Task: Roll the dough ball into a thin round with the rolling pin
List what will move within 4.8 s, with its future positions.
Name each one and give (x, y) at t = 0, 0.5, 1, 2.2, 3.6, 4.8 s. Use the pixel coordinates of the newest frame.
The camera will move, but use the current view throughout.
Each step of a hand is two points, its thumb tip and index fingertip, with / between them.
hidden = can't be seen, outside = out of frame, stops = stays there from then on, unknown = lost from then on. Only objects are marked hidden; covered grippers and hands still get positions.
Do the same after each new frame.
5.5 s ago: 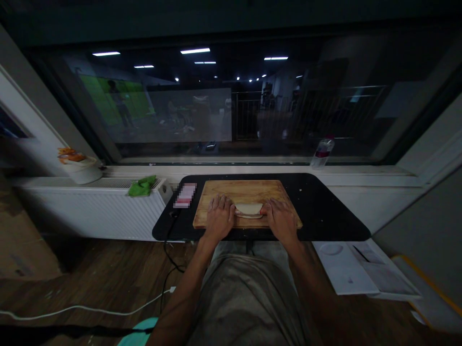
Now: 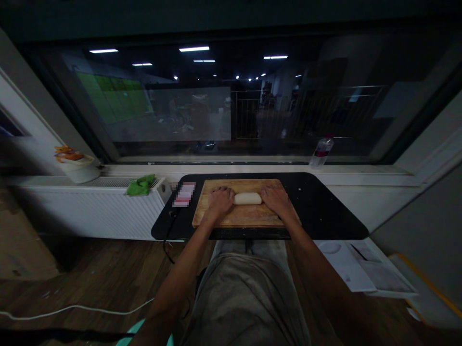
wooden rolling pin with red and white label: (248, 198) (248, 202) (247, 205) stops
left hand: (232, 192)/(231, 195) (232, 195)/(232, 200) (232, 199)/(233, 201) (236, 196)/(233, 199) (232, 206)/(232, 199) (233, 200)/(232, 194)
right hand: (263, 189)/(262, 192) (264, 193)/(263, 197) (263, 197)/(261, 200) (256, 194)/(264, 199) (265, 206)/(264, 201) (264, 200)/(260, 197)

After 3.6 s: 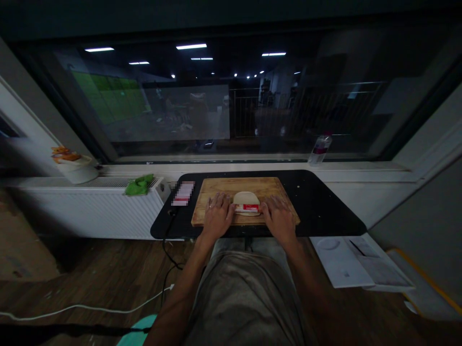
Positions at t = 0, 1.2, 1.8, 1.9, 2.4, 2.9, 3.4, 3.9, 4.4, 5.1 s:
wooden rolling pin with red and white label: (246, 208) (247, 205) (245, 196) (245, 195) (245, 193) (244, 191) (243, 183) (246, 175) (250, 181) (247, 187)
pale flattened dough: (246, 201) (247, 203) (246, 206) (246, 206) (246, 206) (246, 206) (246, 206) (248, 204) (242, 188) (242, 196)
left hand: (231, 205)/(231, 198) (232, 199)/(232, 192) (233, 183)/(230, 178) (234, 182)/(232, 176) (232, 178)/(230, 178) (229, 174)/(230, 175) (235, 186)/(237, 187) (246, 201)/(249, 191) (239, 182)/(242, 179) (229, 175)/(232, 172)
right hand: (264, 204)/(263, 199) (263, 199)/(259, 195) (258, 181)/(258, 182) (257, 180)/(256, 181) (257, 177)/(258, 179) unknown

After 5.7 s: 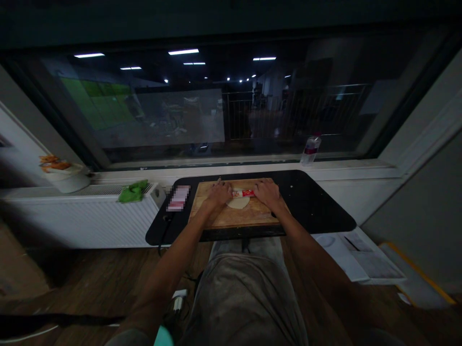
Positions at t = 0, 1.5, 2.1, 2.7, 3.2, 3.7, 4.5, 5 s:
wooden rolling pin with red and white label: (243, 193) (246, 203) (244, 195) (245, 203) (247, 204) (244, 199) (245, 206) (245, 212)
left hand: (228, 192)/(231, 187) (232, 199)/(231, 193) (229, 189)/(230, 188) (232, 196)/(231, 195) (232, 201)/(231, 197) (230, 189)/(230, 190) (229, 200)/(226, 194) (230, 208)/(227, 199)
right hand: (256, 184)/(257, 187) (262, 198)/(262, 191) (256, 183)/(257, 183) (259, 194)/(260, 195) (261, 199)/(261, 193) (257, 188)/(257, 185) (259, 204)/(258, 198) (259, 212)/(256, 202)

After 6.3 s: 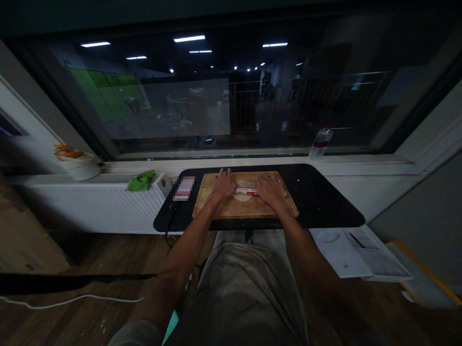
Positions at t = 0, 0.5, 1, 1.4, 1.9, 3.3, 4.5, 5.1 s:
wooden rolling pin with red and white label: (246, 191) (248, 191) (249, 196) (248, 201) (249, 196) (246, 192) (241, 190) (238, 188)
left hand: (231, 180)/(232, 171) (234, 182)/(234, 175) (234, 191)/(234, 184) (234, 195)/(235, 188) (236, 193)/(237, 189) (237, 190)/(236, 189) (239, 193)/(237, 190) (241, 195)/(238, 187)
right hand: (256, 178)/(257, 180) (258, 181)/(257, 182) (258, 189)/(258, 188) (259, 195)/(258, 190) (258, 189)/(256, 184) (251, 178)/(249, 180) (233, 172)/(233, 174) (221, 171)/(224, 175)

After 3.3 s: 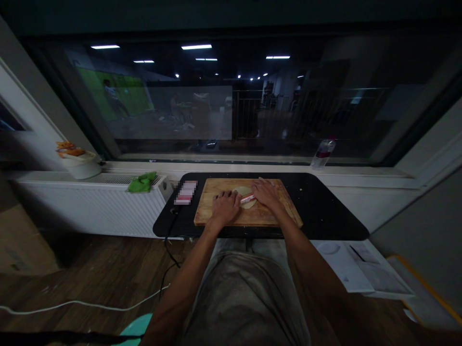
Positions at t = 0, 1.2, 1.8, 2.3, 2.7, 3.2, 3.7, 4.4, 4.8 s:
wooden rolling pin with red and white label: (247, 199) (243, 196) (239, 195) (242, 191) (243, 191) (245, 193) (246, 197) (245, 192) (246, 192)
left hand: (239, 196)/(237, 195) (241, 199)/(239, 196) (243, 201)/(239, 193) (239, 198)/(238, 192) (232, 196)/(232, 194) (229, 196)/(230, 193) (232, 195)/(230, 194) (229, 189)/(228, 188) (230, 188)/(229, 187)
right hand: (253, 184)/(250, 186) (235, 178)/(235, 180) (223, 176)/(225, 180) (239, 179)/(236, 176) (250, 178)/(247, 175) (260, 182)/(255, 181) (269, 189)/(263, 184) (263, 183)/(261, 184) (261, 182)/(260, 183)

